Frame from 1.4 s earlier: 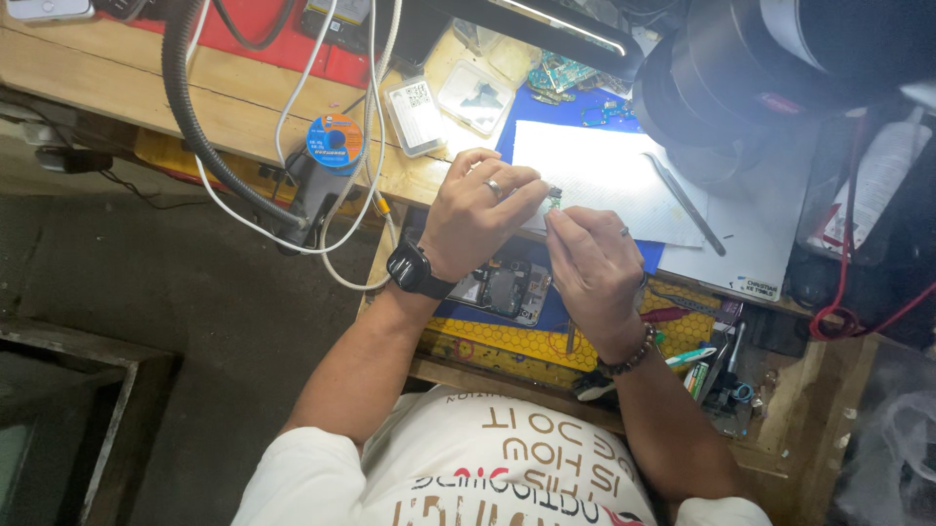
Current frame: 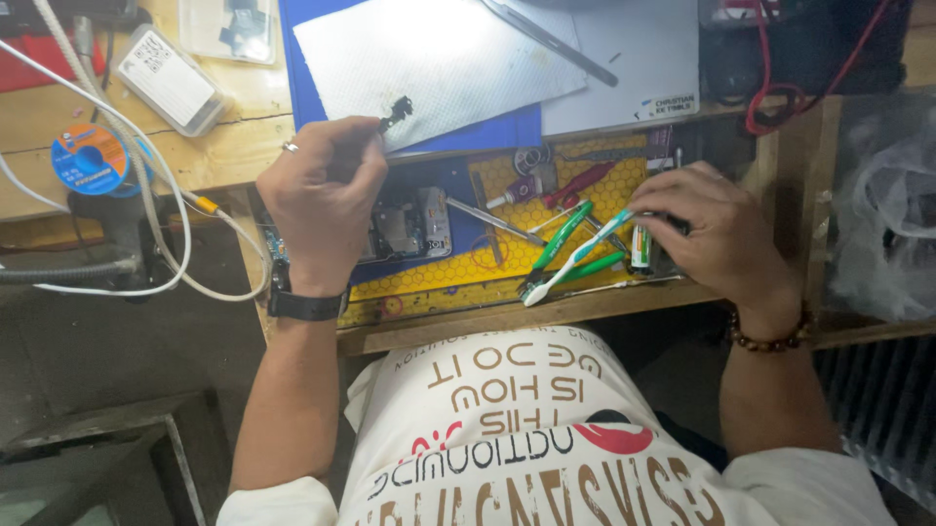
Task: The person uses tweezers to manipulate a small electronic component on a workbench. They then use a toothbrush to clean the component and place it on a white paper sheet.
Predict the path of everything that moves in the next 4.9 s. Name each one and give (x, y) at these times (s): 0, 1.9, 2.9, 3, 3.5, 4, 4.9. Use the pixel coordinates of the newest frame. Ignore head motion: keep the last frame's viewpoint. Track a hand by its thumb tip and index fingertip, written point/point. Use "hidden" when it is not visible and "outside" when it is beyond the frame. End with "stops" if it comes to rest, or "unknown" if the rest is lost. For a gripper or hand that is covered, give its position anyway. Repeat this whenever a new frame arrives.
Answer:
small green circuit board component: (395, 113) (415, 108) (427, 133) stops
white and teal toothbrush: (582, 253) hidden (494, 106) (494, 132) (494, 108) (489, 124) (494, 121)
left hand: (372, 136)/(369, 126) (408, 129)/(395, 109) (423, 157)/(410, 140) (422, 156)/(408, 139) (423, 157)/(410, 139) (420, 163)/(407, 148) (423, 164)/(412, 148)

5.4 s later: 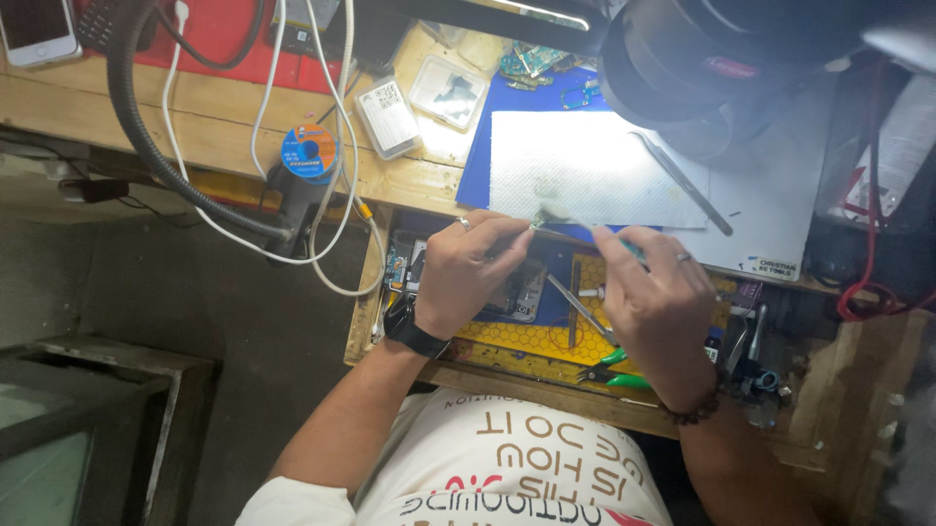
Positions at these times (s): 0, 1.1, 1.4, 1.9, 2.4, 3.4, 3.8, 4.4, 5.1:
small green circuit board component: (540, 218) (542, 220) (534, 213) (541, 228) (545, 244) (525, 165) (507, 110) (504, 104) (547, 130)
white and teal toothbrush: (597, 232) (599, 234) (596, 252) (597, 324) stops
left hand: (525, 235)/(524, 223) (528, 242)/(526, 227) (516, 235)/(515, 218) (523, 245)/(519, 229) (530, 257)/(526, 242) (503, 181)/(500, 174) (491, 129)/(483, 129) (488, 120)/(481, 102) (528, 140)/(521, 121)
right hand: (611, 253)/(599, 234) (618, 255)/(607, 233) (620, 272)/(616, 257) (588, 268)/(588, 267) (565, 236)/(558, 246) (556, 244)/(556, 225) (547, 244)/(547, 229) stops

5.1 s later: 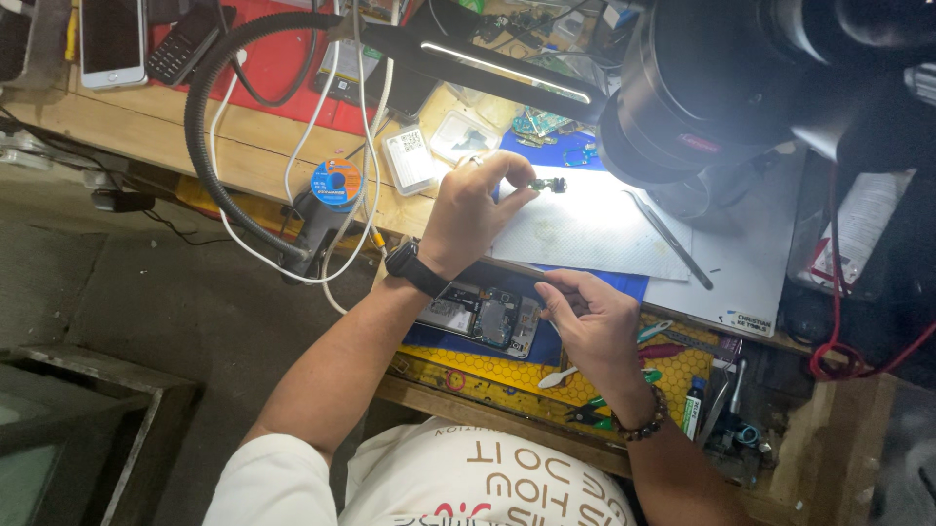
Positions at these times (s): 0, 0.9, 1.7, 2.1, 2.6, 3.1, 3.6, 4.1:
small green circuit board component: (550, 184) (551, 230) (544, 237) (543, 237) (548, 238) (539, 244) stops
left hand: (531, 192)/(526, 174) (534, 241)/(523, 198) (529, 245)/(518, 208) (529, 245)/(526, 226) (530, 247)/(526, 214) (525, 240)/(524, 201) (530, 248)/(524, 225) (525, 248)/(525, 243)
right hand: (542, 287)/(543, 273) (547, 285)/(547, 273) (567, 260)/(574, 242) (559, 247)/(560, 237) (560, 254)/(560, 245) (550, 259)/(556, 253) stops

